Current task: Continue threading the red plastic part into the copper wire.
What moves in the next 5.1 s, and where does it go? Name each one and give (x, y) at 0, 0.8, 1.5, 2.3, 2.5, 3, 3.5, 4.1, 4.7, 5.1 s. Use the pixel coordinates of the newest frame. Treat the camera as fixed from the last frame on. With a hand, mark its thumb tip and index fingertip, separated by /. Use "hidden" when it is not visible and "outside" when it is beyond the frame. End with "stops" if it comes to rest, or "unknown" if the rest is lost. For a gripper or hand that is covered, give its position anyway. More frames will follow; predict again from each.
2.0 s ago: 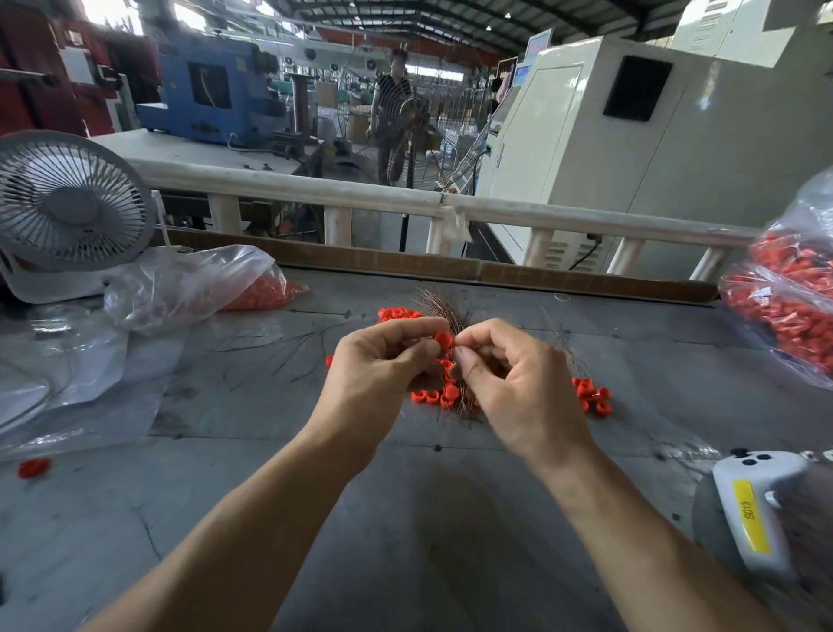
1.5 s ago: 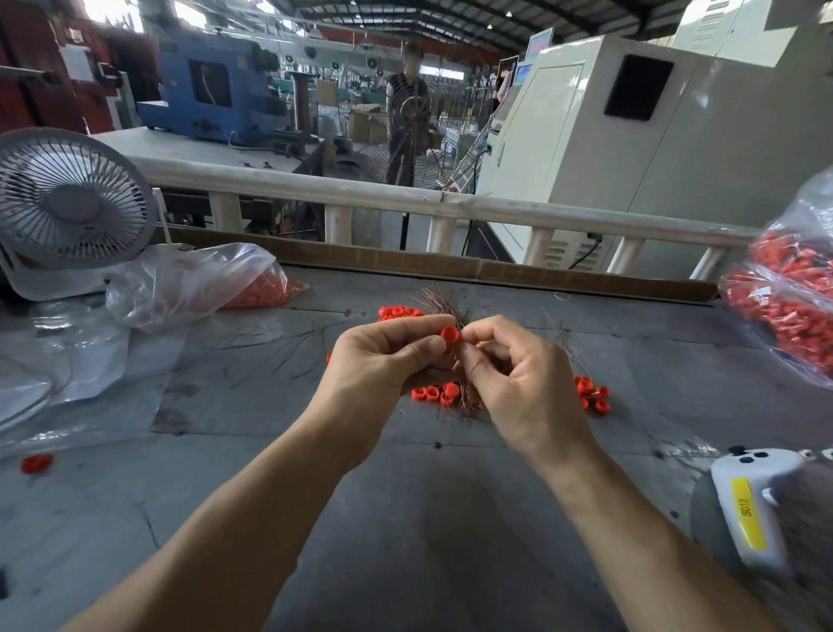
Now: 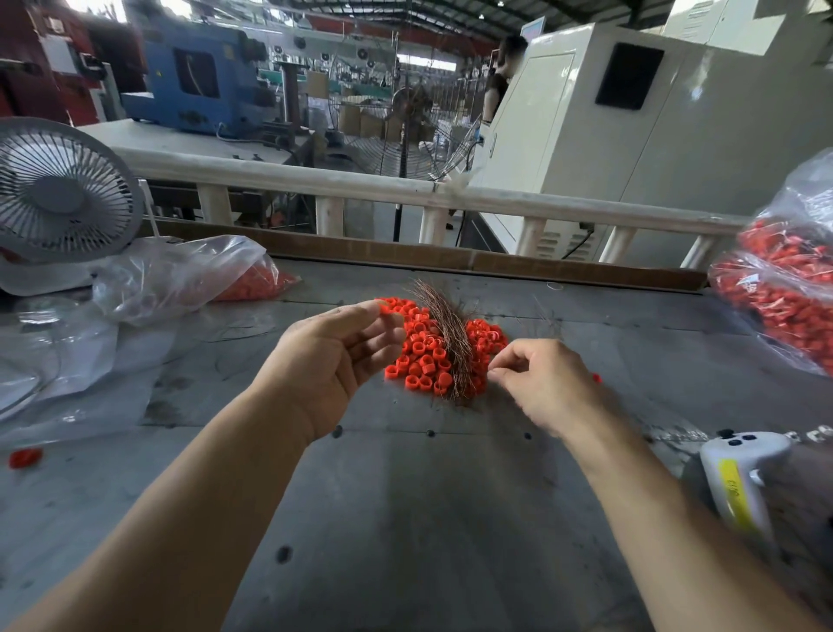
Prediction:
red plastic cap: (387, 309) (415, 318) (442, 326) (442, 325) (440, 326) (437, 324) (441, 328) (443, 333) (447, 333) (440, 329)
left hand: (378, 309)/(393, 312) (400, 321)/(412, 321) (432, 332)/(440, 324) (437, 334)/(443, 322) (435, 335)/(442, 325) (433, 330)/(442, 327) (431, 332)/(441, 331) (431, 334)/(446, 339) (435, 338)/(450, 349) (429, 335)/(436, 335)
right hand: (490, 369)/(494, 376) (480, 370)/(488, 374) (455, 324)/(455, 313) (451, 334)/(447, 320) (446, 333)/(444, 322) (446, 331)/(441, 321) (443, 342)/(441, 327) (442, 344)/(445, 331) (452, 337)/(454, 335) (444, 336)/(437, 323)

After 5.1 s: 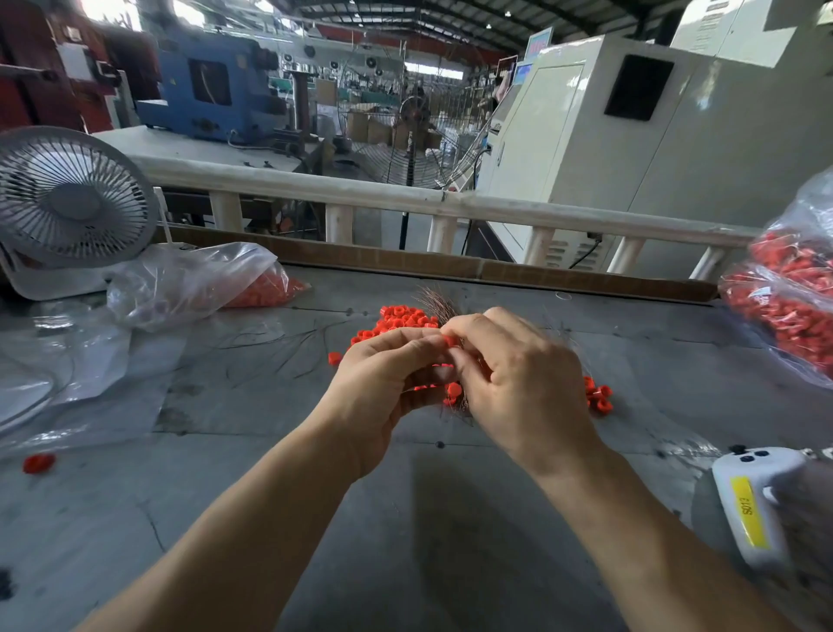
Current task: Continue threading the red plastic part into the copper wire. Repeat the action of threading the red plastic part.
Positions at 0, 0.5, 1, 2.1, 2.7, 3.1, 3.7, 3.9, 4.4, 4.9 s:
thin copper wire: hidden (442, 344) (408, 304) hidden hidden hidden hidden hidden hidden hidden
thin copper wire: hidden hidden hidden hidden hidden (480, 331) (451, 327) (445, 335) (419, 328) (479, 322)
left hand: (439, 345)/(446, 345) (435, 344)/(449, 344) (423, 339)/(433, 355) (415, 377)/(418, 382) (426, 379)/(430, 388) (446, 366)/(453, 361) (450, 335)/(448, 343) (436, 327)/(436, 338) (383, 308)/(385, 319) (416, 378)/(401, 370)
right hand: (455, 347)/(448, 334) (452, 355)/(450, 333) (447, 357)/(453, 344) (469, 398)/(493, 399) (492, 380)/(500, 391) (491, 324)/(494, 331) (461, 337)/(446, 321) (458, 339)/(452, 345) (455, 346)/(448, 359) (487, 322)/(484, 325)

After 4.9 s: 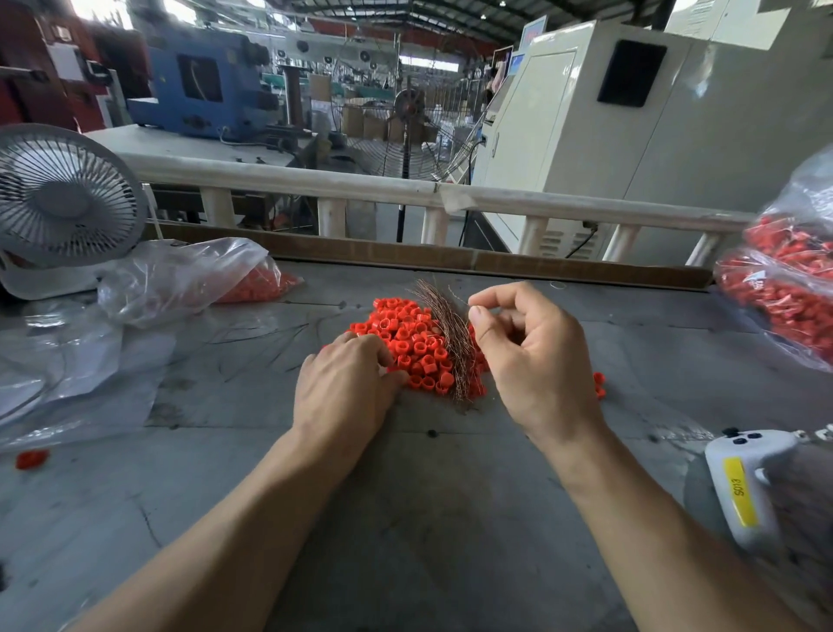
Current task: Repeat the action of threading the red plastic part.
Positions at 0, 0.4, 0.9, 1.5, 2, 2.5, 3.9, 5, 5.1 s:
red plastic cap: hidden (427, 326) (438, 313) (442, 318) (444, 317) (445, 316) (441, 316) stops
thin copper wire: (467, 310) (458, 311) (448, 316) (453, 319) (455, 317) (456, 320) (449, 322) (451, 312) (451, 312)
left hand: (408, 368)/(393, 361) (426, 340)/(426, 325) (436, 334)/(445, 306) (432, 333)/(454, 309) (434, 331)/(448, 312) (426, 324)/(446, 306) (424, 333)/(437, 305) (423, 323)/(439, 304) (427, 325)/(441, 304)
right hand: (475, 309)/(473, 313) (464, 313)/(465, 316) (457, 316)/(450, 316) (461, 314)/(453, 322) (461, 316)/(457, 326) (458, 321)/(460, 335) (448, 322)/(447, 329) (460, 306)/(456, 323) (455, 309)/(453, 322)

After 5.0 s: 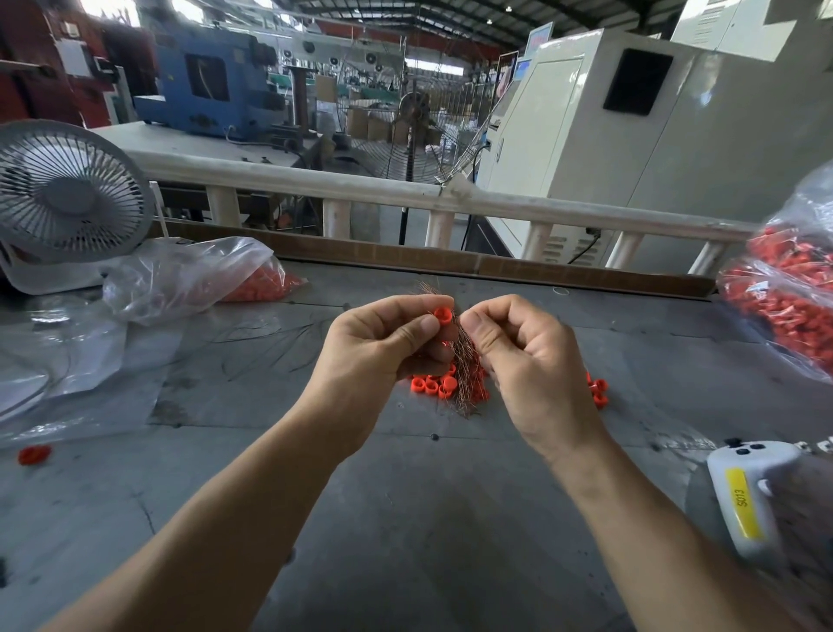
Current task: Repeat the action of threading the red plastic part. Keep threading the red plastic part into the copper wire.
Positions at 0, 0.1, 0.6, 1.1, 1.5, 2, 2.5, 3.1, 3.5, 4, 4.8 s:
red plastic cap: (442, 314) (444, 316) (445, 319) (447, 320) (447, 319) (437, 313) (430, 319) (432, 318) (440, 326) (450, 335) (450, 329)
small red plastic plug: hidden hidden hidden hidden hidden hidden hidden hidden (493, 342) (454, 334) (452, 329)
left hand: (429, 327)/(445, 308) (432, 329)/(447, 309) (428, 327)/(445, 310) (432, 332)/(446, 315) (435, 332)/(449, 314) (426, 322)/(436, 311) (422, 323)/(426, 322) (421, 324)/(426, 324) (429, 338)/(434, 336) (437, 339)/(444, 333) (443, 342)/(447, 331)
right hand: (466, 311)/(462, 328) (461, 313)/(459, 327) (454, 325)/(457, 337) (460, 317)/(456, 329) (464, 319)/(459, 331) (464, 334)/(438, 332) (517, 351)/(511, 360) (487, 363)/(480, 349) (490, 351)/(489, 335) (457, 335)/(457, 326) (461, 327)/(456, 322)

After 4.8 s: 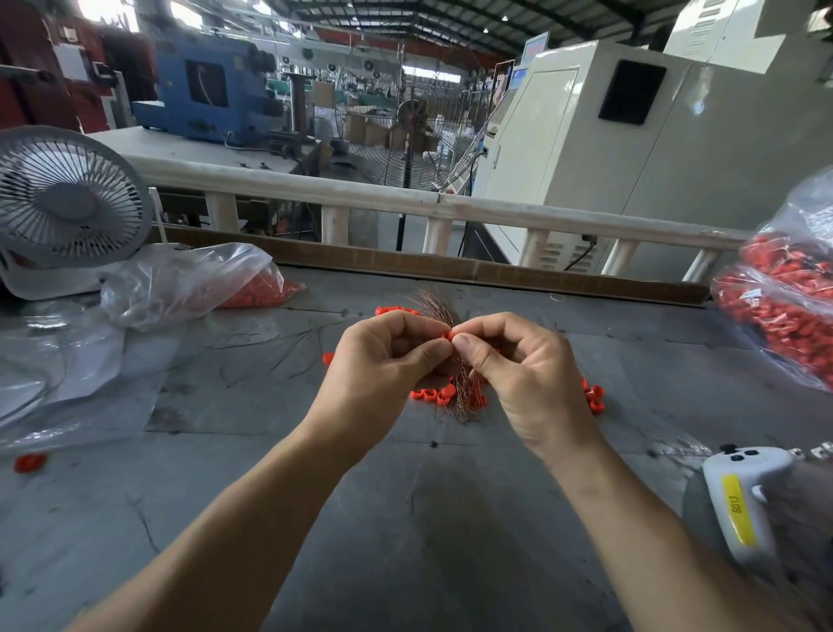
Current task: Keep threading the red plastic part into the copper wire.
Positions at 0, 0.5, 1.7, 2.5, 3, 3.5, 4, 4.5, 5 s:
left hand: (442, 350)/(446, 338) (440, 346)/(449, 338) (434, 343)/(442, 334) (438, 343)/(450, 356) (438, 343)/(452, 355) (435, 341)/(452, 353) (450, 353)/(470, 353) (451, 350)/(462, 358) (446, 350)/(457, 348)
right hand: (460, 334)/(455, 329) (460, 337)/(456, 330) (453, 345)/(449, 334) (447, 351)/(451, 337) (441, 350)/(450, 340) (440, 347)/(448, 339) (445, 336)/(451, 332) (441, 342)/(443, 335) (441, 344)/(450, 342)

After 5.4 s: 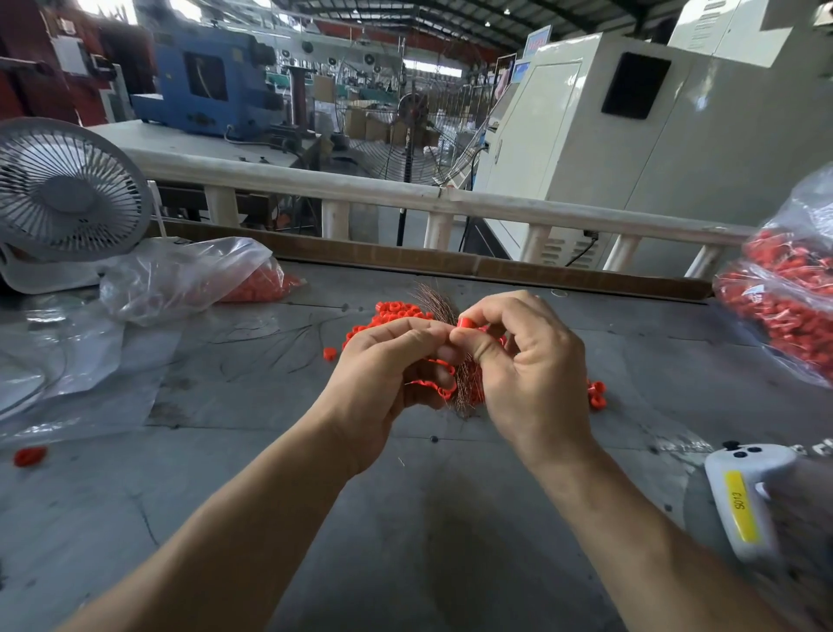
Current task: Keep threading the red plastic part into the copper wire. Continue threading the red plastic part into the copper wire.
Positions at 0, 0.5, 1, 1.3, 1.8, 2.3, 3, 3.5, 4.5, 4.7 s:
red plastic cap: (466, 323) (454, 342) (434, 359) (432, 374) hidden hidden hidden hidden hidden hidden
thin copper wire: hidden (404, 293) (398, 333) (375, 293) (557, 332) hidden hidden hidden hidden hidden
thin copper wire: hidden hidden hidden hidden hidden hidden hidden hidden (552, 318) (469, 336)
left hand: (441, 336)/(456, 345) (431, 310)/(455, 346) (392, 322)/(414, 333) (375, 339)/(397, 357) (403, 342)/(413, 356) (406, 363)/(412, 372) (409, 373)/(411, 356) (409, 373)/(411, 359) (414, 349)/(424, 350) (431, 339)/(440, 337)
right hand: (459, 327)/(466, 330) (442, 347)/(446, 333) (422, 369)/(417, 354) (421, 386)/(411, 373) (563, 344)/(565, 342) (541, 362)/(512, 332) (497, 376)/(471, 354) (479, 368)/(467, 370) (567, 286)/(560, 273) (479, 340)/(466, 321)

